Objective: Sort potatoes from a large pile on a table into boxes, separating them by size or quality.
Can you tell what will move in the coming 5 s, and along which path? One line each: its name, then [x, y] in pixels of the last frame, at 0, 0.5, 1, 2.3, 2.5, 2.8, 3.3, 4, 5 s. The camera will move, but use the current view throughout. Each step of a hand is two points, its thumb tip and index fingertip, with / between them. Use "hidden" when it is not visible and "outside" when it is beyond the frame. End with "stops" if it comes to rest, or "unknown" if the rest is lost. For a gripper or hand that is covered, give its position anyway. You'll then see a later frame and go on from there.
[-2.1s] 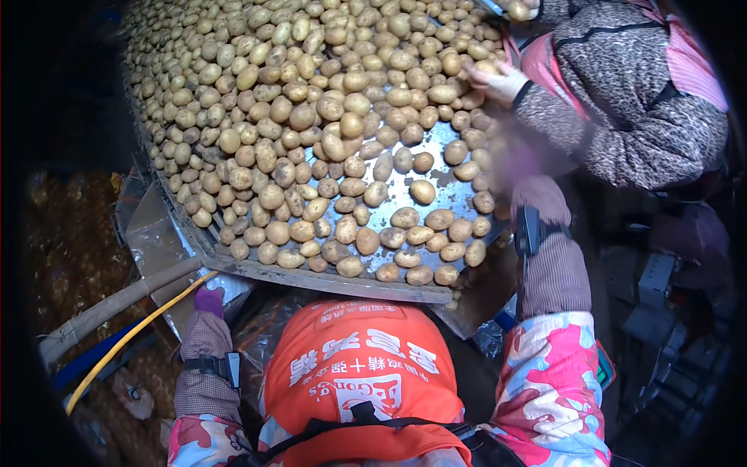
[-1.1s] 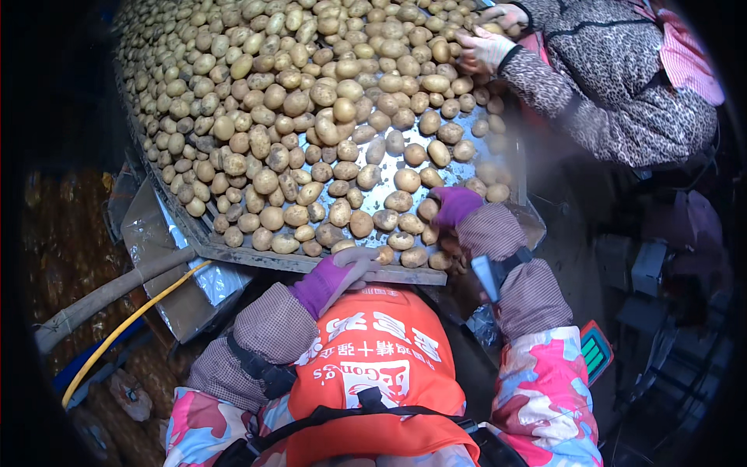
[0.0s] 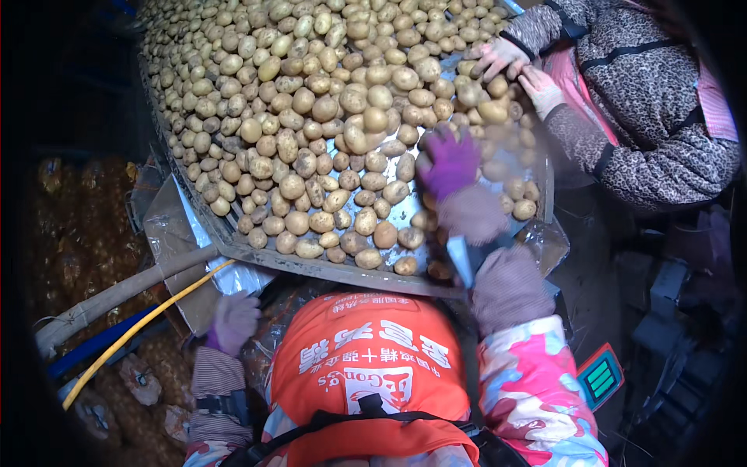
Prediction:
small yellow potato: hidden hidden [469, 176] [185, 303] hidden hidden hidden hidden hidden
oblong yellow potato: hidden hidden hidden hidden hidden [465, 164] [329, 280] hidden hidden
left hand: [224, 298]/[245, 295] [314, 235]/[334, 243] [316, 234]/[336, 243] [191, 304]/[187, 297] [202, 292]/[220, 290] [308, 299]/[319, 286] [327, 268]/[341, 258] [317, 275]/[336, 272] [385, 241]/[396, 252]
right hand: [430, 163]/[428, 146] [481, 132]/[490, 112] [461, 185]/[474, 158] [515, 239]/[521, 227] [502, 178]/[515, 158] [474, 181]/[483, 159] [405, 252]/[404, 227] [430, 183]/[434, 164] [390, 248]/[391, 238]

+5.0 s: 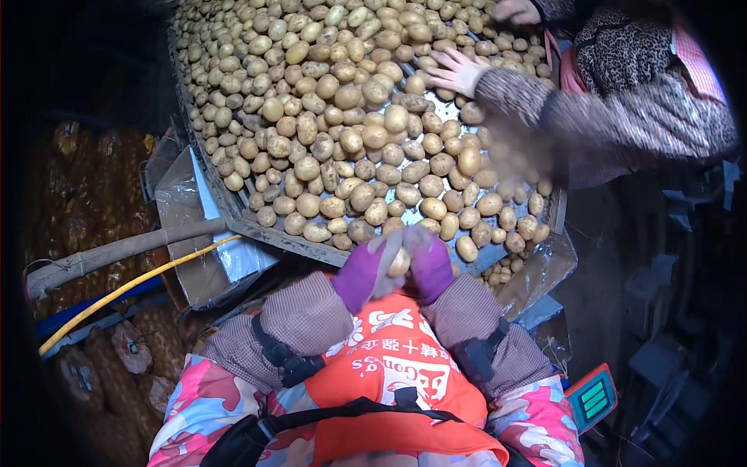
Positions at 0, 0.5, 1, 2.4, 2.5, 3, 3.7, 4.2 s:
round tan potato: hidden hidden [324, 234] [254, 252] [237, 262] hidden hidden hidden
pair of yellow potatoes: hidden hidden hidden hidden hidden hidden [421, 240] [248, 299]
left hand: [398, 229]/[408, 243] [375, 209]/[375, 180] [305, 216]/[331, 211] [275, 263]/[273, 247] [256, 272]/[251, 257] [362, 277]/[360, 252] [406, 243]/[412, 233] [229, 290]/[247, 277]
right hand: [402, 238]/[405, 229] [442, 249]/[441, 228] [386, 161]/[379, 135] [523, 243]/[530, 230] [536, 236]/[544, 222] [503, 224]/[505, 204] [425, 244]/[440, 209] [464, 155]/[473, 149]

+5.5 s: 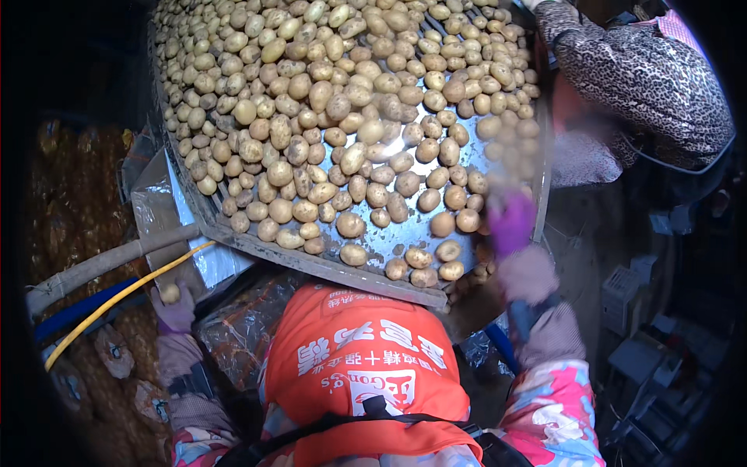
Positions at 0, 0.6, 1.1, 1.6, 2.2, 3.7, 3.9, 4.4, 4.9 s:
round tan potato: hidden [447, 161] [326, 252] [174, 283] hidden hidden hidden hidden hidden
round speckled potato: hidden hidden hidden hidden hidden hidden [435, 182] [352, 264] [334, 267]
left hand: [161, 289]/[172, 278] [278, 269]/[299, 267] [353, 248]/[361, 223] [180, 292]/[180, 286] [289, 216]/[303, 224] [297, 218]/[311, 229] [330, 225]/[354, 230] [376, 260]/[386, 250] [340, 229]/[366, 235]
right hand: [494, 212]/[498, 188] [441, 179]/[447, 159] [353, 262]/[348, 225] [508, 248]/[514, 236] [470, 245]/[475, 236] [461, 143]/[468, 135] [431, 185]/[434, 174] [501, 159]/[505, 154] [484, 128]/[487, 103]

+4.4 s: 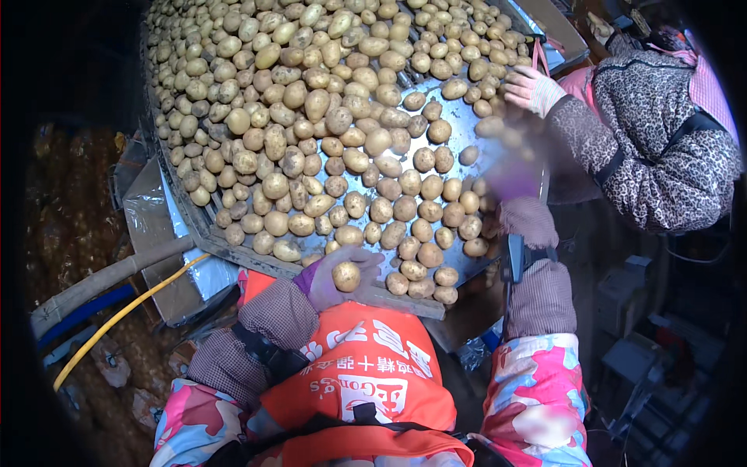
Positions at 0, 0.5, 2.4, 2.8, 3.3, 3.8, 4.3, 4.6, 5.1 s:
round speckled potato: [347, 277] [329, 281] hidden hidden hidden hidden hidden hidden hidden
left hand: [371, 272]/[381, 262] [334, 243]/[360, 247] [201, 278]/[216, 267] [283, 233]/[298, 234] stops
right hand: [495, 167]/[499, 161] [479, 135]/[483, 110] [438, 178]/[453, 159] [446, 254]/[451, 243] [467, 191]/[475, 179] [428, 224]/[434, 215] [494, 210]/[503, 195] [420, 260]/[421, 254] [439, 172]/[446, 158]

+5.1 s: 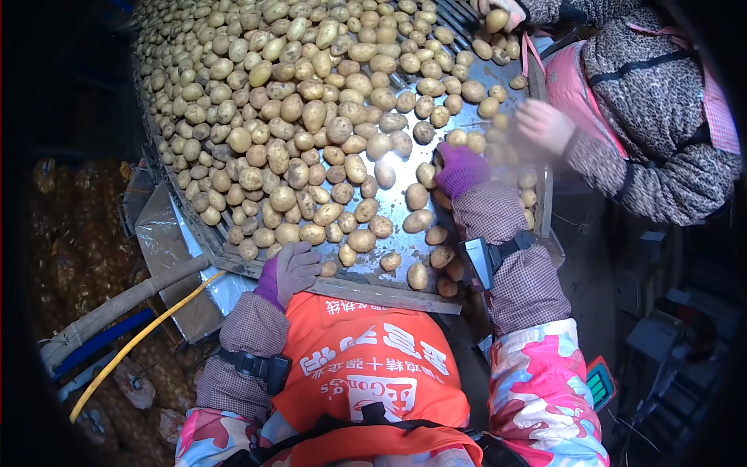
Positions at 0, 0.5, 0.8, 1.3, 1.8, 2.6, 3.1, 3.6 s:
oval yellow potato: [444, 156] [332, 277] [200, 318] hidden hidden hidden hidden hidden
oval yellow potato: hidden hidden hidden hidden [336, 281] [335, 286] [289, 328] hidden
oblong yellow potato: hidden hidden hidden hidden hidden [353, 259] [284, 302] hidden
left hand: [294, 241]/[310, 246] [357, 283]/[367, 263] [190, 308]/[199, 301] [286, 278]/[302, 268] [357, 269]/[365, 259] [355, 286]/[360, 238] [263, 303]/[283, 282] [212, 381]/[212, 370]
right hand: [444, 168]/[449, 154] [371, 270]/[361, 242] [481, 159]/[484, 144] [456, 150]/[463, 133] [488, 112]/[505, 96] [384, 252]/[378, 217] [388, 204]/[387, 172] [403, 249]/[402, 218]

